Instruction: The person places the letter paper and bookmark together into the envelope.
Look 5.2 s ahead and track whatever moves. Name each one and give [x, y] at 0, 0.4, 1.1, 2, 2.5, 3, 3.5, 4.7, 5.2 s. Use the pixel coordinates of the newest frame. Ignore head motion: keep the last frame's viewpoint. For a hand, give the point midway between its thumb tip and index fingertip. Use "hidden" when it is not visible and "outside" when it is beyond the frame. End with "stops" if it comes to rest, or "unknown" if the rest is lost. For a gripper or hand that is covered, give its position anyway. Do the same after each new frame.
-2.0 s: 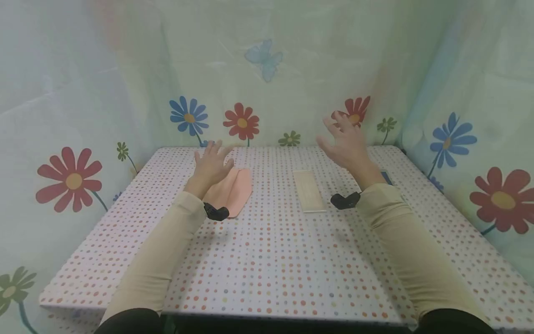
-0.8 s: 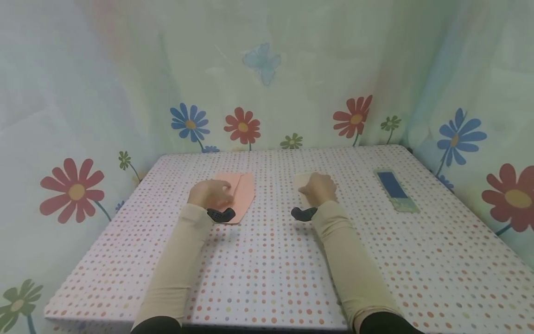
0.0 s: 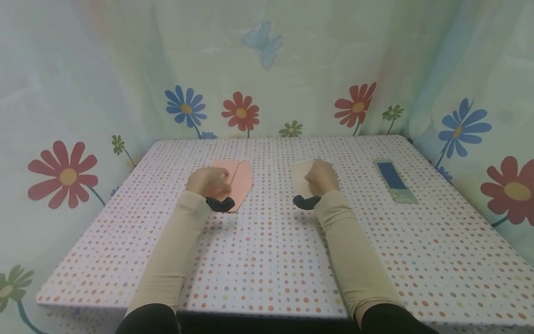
cream folded letter paper: [306, 180] [307, 180] [307, 182] [302, 178] [298, 167] [294, 164] [289, 164] [277, 168] [273, 169]
right hand: [323, 174] [328, 170] [328, 169] [326, 165] [323, 158] [320, 154] [315, 154] [302, 157] [300, 157]

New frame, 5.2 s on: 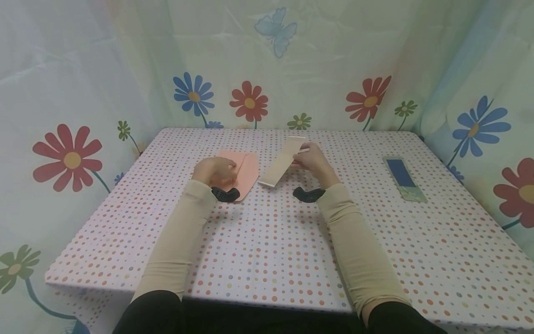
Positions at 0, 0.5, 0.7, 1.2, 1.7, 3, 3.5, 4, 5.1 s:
cream folded letter paper: [281, 162] [280, 162] [279, 163] [277, 164] [276, 165] [285, 152] [283, 149] [279, 152] [270, 160]
right hand: [309, 152] [307, 152] [306, 153] [304, 154] [302, 154] [311, 144] [310, 144] [307, 145] [297, 151]

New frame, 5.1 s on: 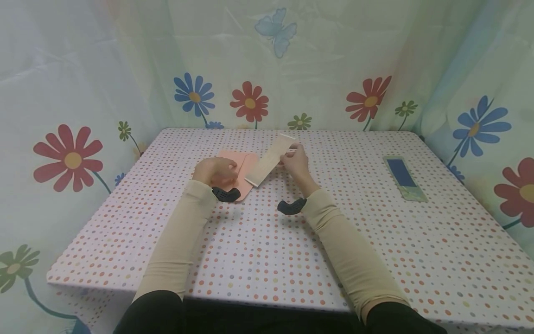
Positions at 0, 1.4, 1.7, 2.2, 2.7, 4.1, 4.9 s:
cream folded letter paper: [270, 161] [255, 171] [253, 173] [251, 178] [249, 179] [245, 181] [245, 181]
right hand: [298, 151] [282, 160] [280, 162] [276, 165] [271, 172] [256, 174] [254, 177]

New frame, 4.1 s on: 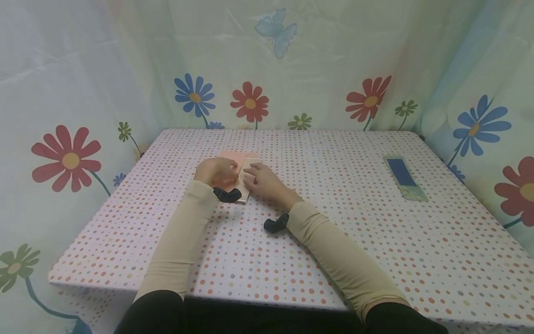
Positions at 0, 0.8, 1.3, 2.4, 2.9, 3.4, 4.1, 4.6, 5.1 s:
cream folded letter paper: [245, 181] [245, 181] [245, 180] [245, 178] [243, 177] [243, 174] [243, 171] stops
right hand: [257, 174] [255, 177] [260, 178] [255, 182] [254, 182] [253, 186] stops

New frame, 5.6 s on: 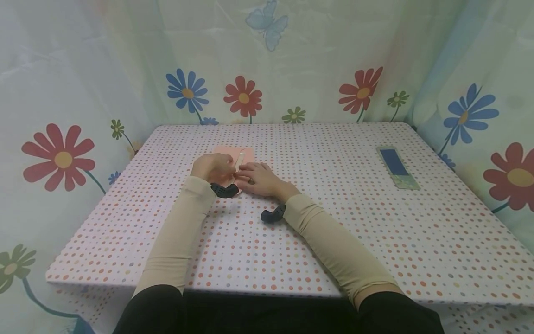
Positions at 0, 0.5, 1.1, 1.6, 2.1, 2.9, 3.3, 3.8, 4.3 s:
right hand: [248, 178] [249, 174] [250, 170] [279, 156] [345, 139] [406, 158] [401, 166] [407, 162] [411, 159]

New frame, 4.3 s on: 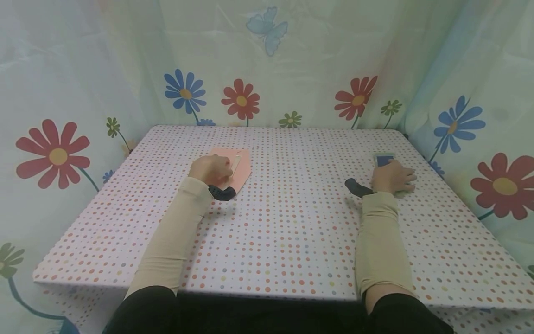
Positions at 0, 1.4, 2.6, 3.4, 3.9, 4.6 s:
blue and green bookmark: [388, 173] [382, 174] [368, 173] [364, 173] [363, 172] [358, 169]
right hand: [403, 165] [405, 167] [395, 168] [393, 166] [391, 166] [385, 162]

